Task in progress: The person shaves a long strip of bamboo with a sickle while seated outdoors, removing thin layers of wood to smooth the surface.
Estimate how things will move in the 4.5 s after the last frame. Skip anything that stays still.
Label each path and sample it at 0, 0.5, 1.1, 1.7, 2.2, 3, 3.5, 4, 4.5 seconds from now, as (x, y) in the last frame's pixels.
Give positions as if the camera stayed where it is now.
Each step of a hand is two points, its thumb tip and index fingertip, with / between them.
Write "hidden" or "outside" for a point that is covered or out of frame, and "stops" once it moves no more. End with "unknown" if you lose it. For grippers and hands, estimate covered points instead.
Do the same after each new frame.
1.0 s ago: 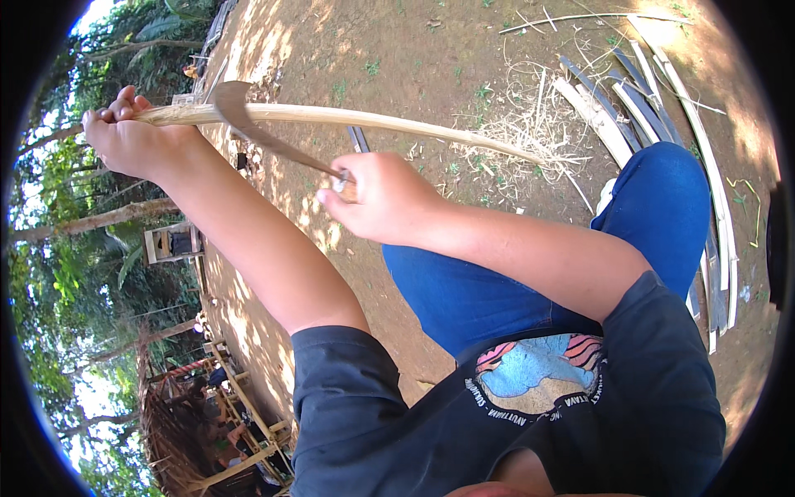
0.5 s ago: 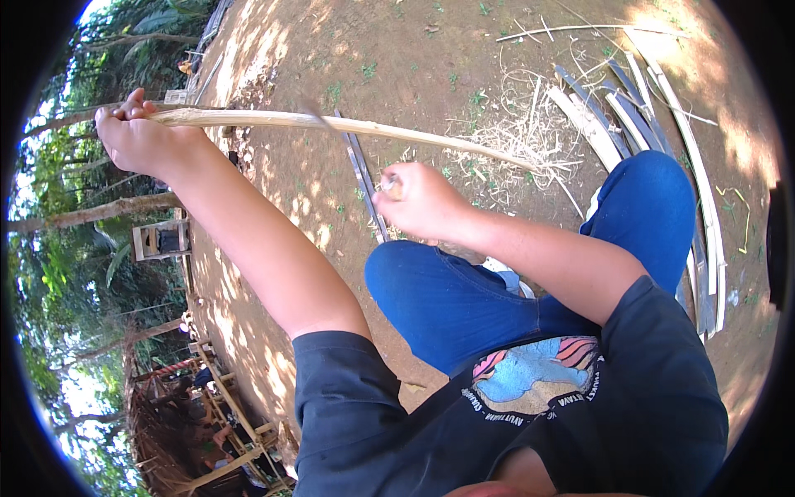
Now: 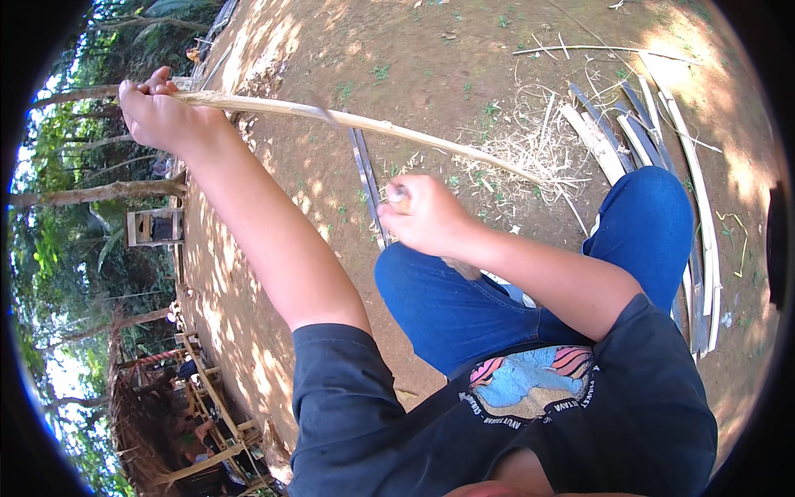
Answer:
curved metal sickle: (354, 149) (353, 150) (269, 149) (385, 155) (442, 154) (397, 155) (397, 151) (397, 151) (458, 171)
left hand: (126, 90)/(143, 78) (129, 99)/(144, 95) (129, 95)/(143, 92) (129, 94)/(140, 91) (119, 93)/(130, 85) (118, 100)/(129, 97) (120, 87)/(128, 86) (126, 81)/(135, 78) unknown
right hand: (379, 209)/(397, 210) (381, 211)/(396, 209) (346, 214)/(358, 210) (404, 207)/(414, 205) (438, 206)/(448, 204) (436, 215)/(448, 215) (444, 222)/(450, 217) (451, 226)/(461, 222) (471, 228)/(486, 225)

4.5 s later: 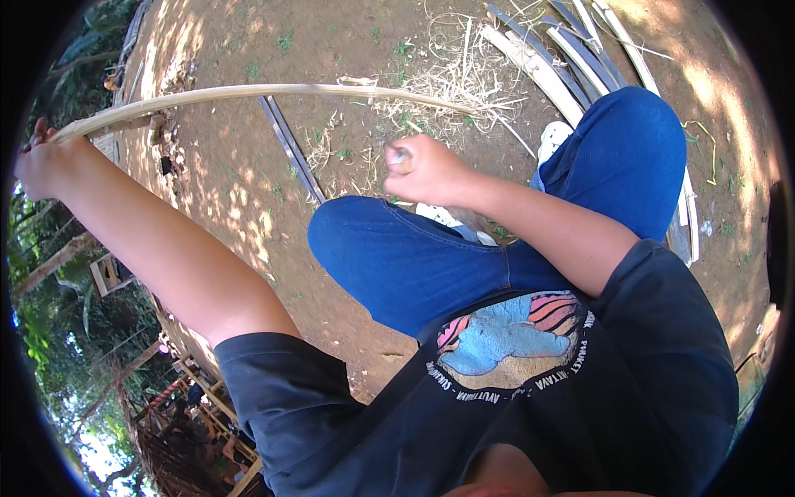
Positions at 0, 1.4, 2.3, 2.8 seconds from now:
long pale bamboo strip: hidden (264, 149) (254, 128) (255, 127)
curved metal sickle: (354, 124) (227, 260) (263, 164) (369, 128)
right hand: (385, 182)/(401, 175) (330, 248)/(328, 234) (349, 209)/(354, 198) (405, 178)/(407, 173)

